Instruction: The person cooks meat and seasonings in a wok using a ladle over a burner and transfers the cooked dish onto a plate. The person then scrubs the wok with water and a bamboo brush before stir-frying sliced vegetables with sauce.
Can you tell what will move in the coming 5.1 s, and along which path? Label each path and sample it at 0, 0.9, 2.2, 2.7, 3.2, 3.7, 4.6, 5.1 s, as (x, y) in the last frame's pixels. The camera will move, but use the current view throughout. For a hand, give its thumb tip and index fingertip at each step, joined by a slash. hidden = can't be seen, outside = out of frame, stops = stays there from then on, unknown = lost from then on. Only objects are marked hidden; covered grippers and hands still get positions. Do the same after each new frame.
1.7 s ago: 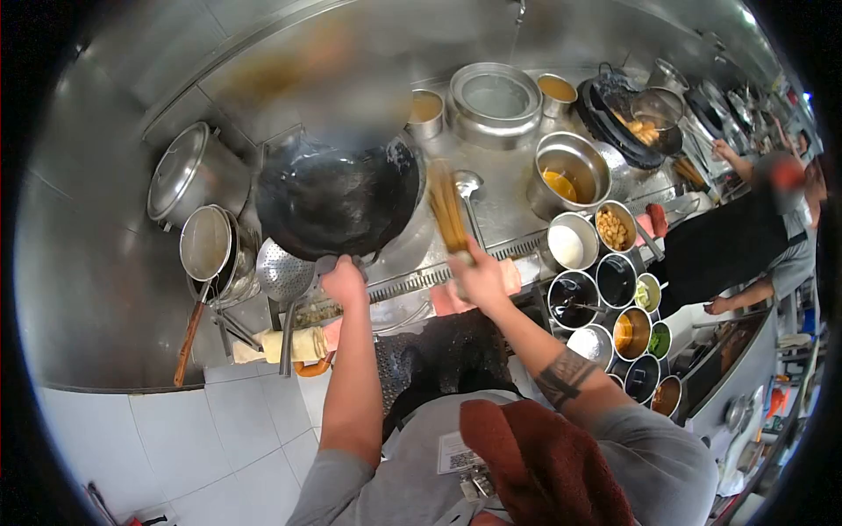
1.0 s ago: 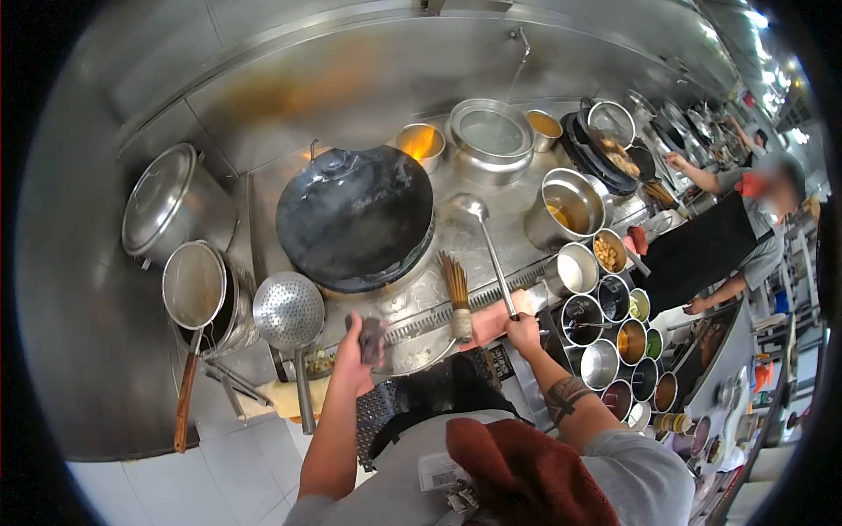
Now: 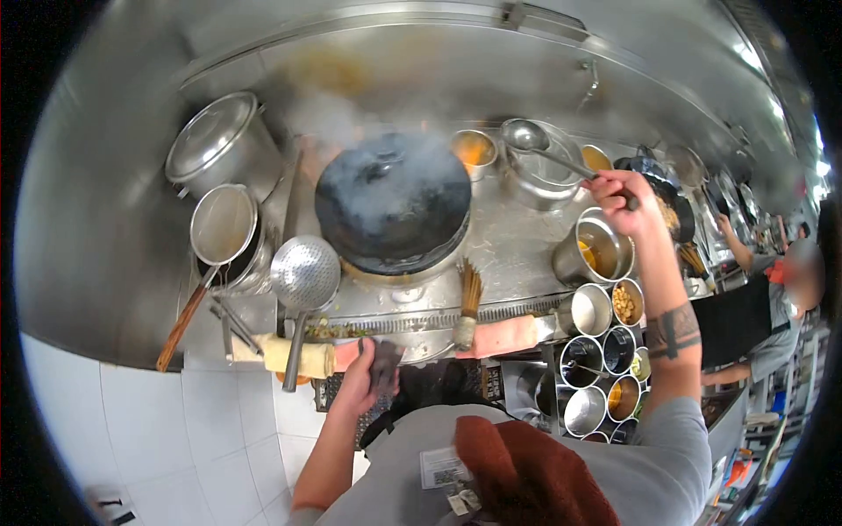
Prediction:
bamboo wok brush: (468, 305) (468, 305) (374, 196) (384, 218) (366, 229) (388, 268) (419, 290) (437, 187)
long steel ladle: (563, 160) (506, 282) (506, 290) stops
small dark cloth: (384, 366) (386, 285) (406, 276) (394, 270) (366, 266) (353, 265) (390, 320) (385, 262)
left hand: (365, 341)/(394, 351) (369, 259)/(390, 273) (400, 256)/(401, 261) (397, 254)/(398, 260) (382, 261)/(382, 265) (380, 274)/(373, 280) (416, 323)/(390, 320) (386, 251)/(394, 262)
right hand: (601, 172)/(592, 180) (505, 362)/(509, 362) (391, 200)/(385, 191) (405, 217)/(395, 206) (386, 245)/(380, 229) (410, 306)/(410, 273) (452, 311)/(437, 295) (448, 230)/(450, 210)

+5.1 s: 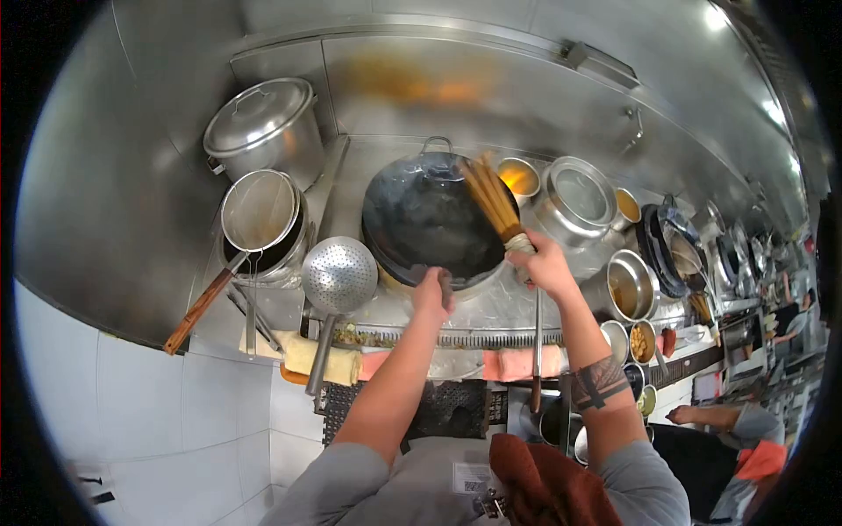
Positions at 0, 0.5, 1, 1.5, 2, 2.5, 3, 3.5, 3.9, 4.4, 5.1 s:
bamboo wok brush: (500, 213) (444, 236) (494, 328) (524, 313) (520, 305) (498, 330) (497, 331) (501, 325) (517, 330) (517, 339) (517, 339)
long steel ladle: (538, 329) (538, 329) (538, 329) (555, 302) (595, 216) (610, 207) (556, 231) (561, 186) (606, 213) (616, 206) (520, 233)
small dark cloth: (432, 277) (395, 324) (374, 358) (375, 350) (371, 365) stops
left hand: (437, 267)/(444, 279) (403, 310)/(397, 322) (387, 365)/(367, 356) (405, 362)/(386, 347) (498, 330)/(493, 322) (506, 358)/(496, 357) (504, 356)/(488, 345) (506, 350)/(488, 343) (527, 343)/(504, 336) (476, 360)/(456, 367) (436, 349)/(435, 337)
right hand: (512, 257)/(513, 237) (476, 225)/(488, 225) (495, 349)/(505, 356) (549, 357)/(549, 361) (598, 232)/(596, 237) (641, 218)/(635, 222) (589, 248)/(592, 253) (593, 253)/(591, 236) (605, 237)/(605, 235) (640, 211)/(639, 213) (540, 272)/(538, 275)

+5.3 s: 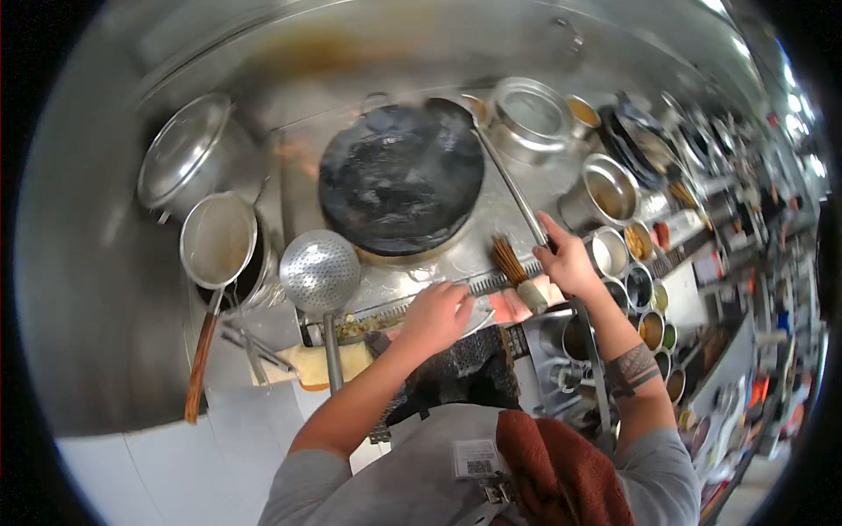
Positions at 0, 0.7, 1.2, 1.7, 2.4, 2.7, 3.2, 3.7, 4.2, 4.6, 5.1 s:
long steel ladle: (503, 174) (545, 271) (545, 271) (545, 271) (545, 271) (545, 271) (545, 271) (545, 271) (545, 271) (556, 247) (666, 341)
small steel bowl: hidden outside outside outside (485, 208) (405, 166) (549, 139) (603, 525) outside outside hidden
white vegetable slices: hidden outside outside outside (493, 188) (416, 179) (400, 181) stops
left hand: (463, 304)/(459, 291) (479, 383)/(474, 379) (595, 507)/(596, 503) (553, 487)/(550, 482) (402, 412)/(400, 410) (373, 422)/(371, 424) (415, 389)/(414, 383) (499, 383)/(495, 380) (481, 380)/(474, 376) (413, 400)/(409, 396) (513, 399)/(501, 393)
right hand: (539, 253)/(540, 227) (605, 378)/(607, 374) outside outside (516, 209)/(513, 209) (456, 161)/(460, 159) (583, 182)/(579, 183) (574, 518)/(572, 517) (587, 379)/(596, 375) (555, 304)/(559, 302) (645, 391)/(650, 376)

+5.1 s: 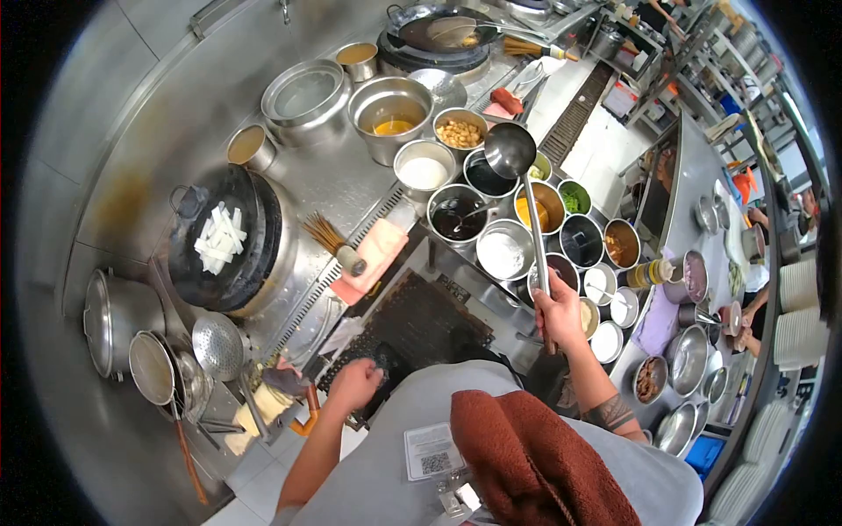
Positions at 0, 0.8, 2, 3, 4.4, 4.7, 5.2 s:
long steel ladle: (531, 217) (541, 219) (346, 229) (224, 212) (230, 196) (323, 176) (343, 231)
left hand: (381, 374)/(373, 372) (387, 414)/(382, 421) (357, 447)/(356, 444) (380, 450)/(386, 455) (299, 413)/(299, 410) (322, 415)/(323, 413) (269, 399)/(269, 398)
right hand: (535, 293)/(540, 268) (552, 275)/(547, 263) (391, 288)/(387, 283) (239, 224)/(241, 222) (271, 220)/(259, 206) (353, 242)/(355, 232) (384, 271)/(384, 257)

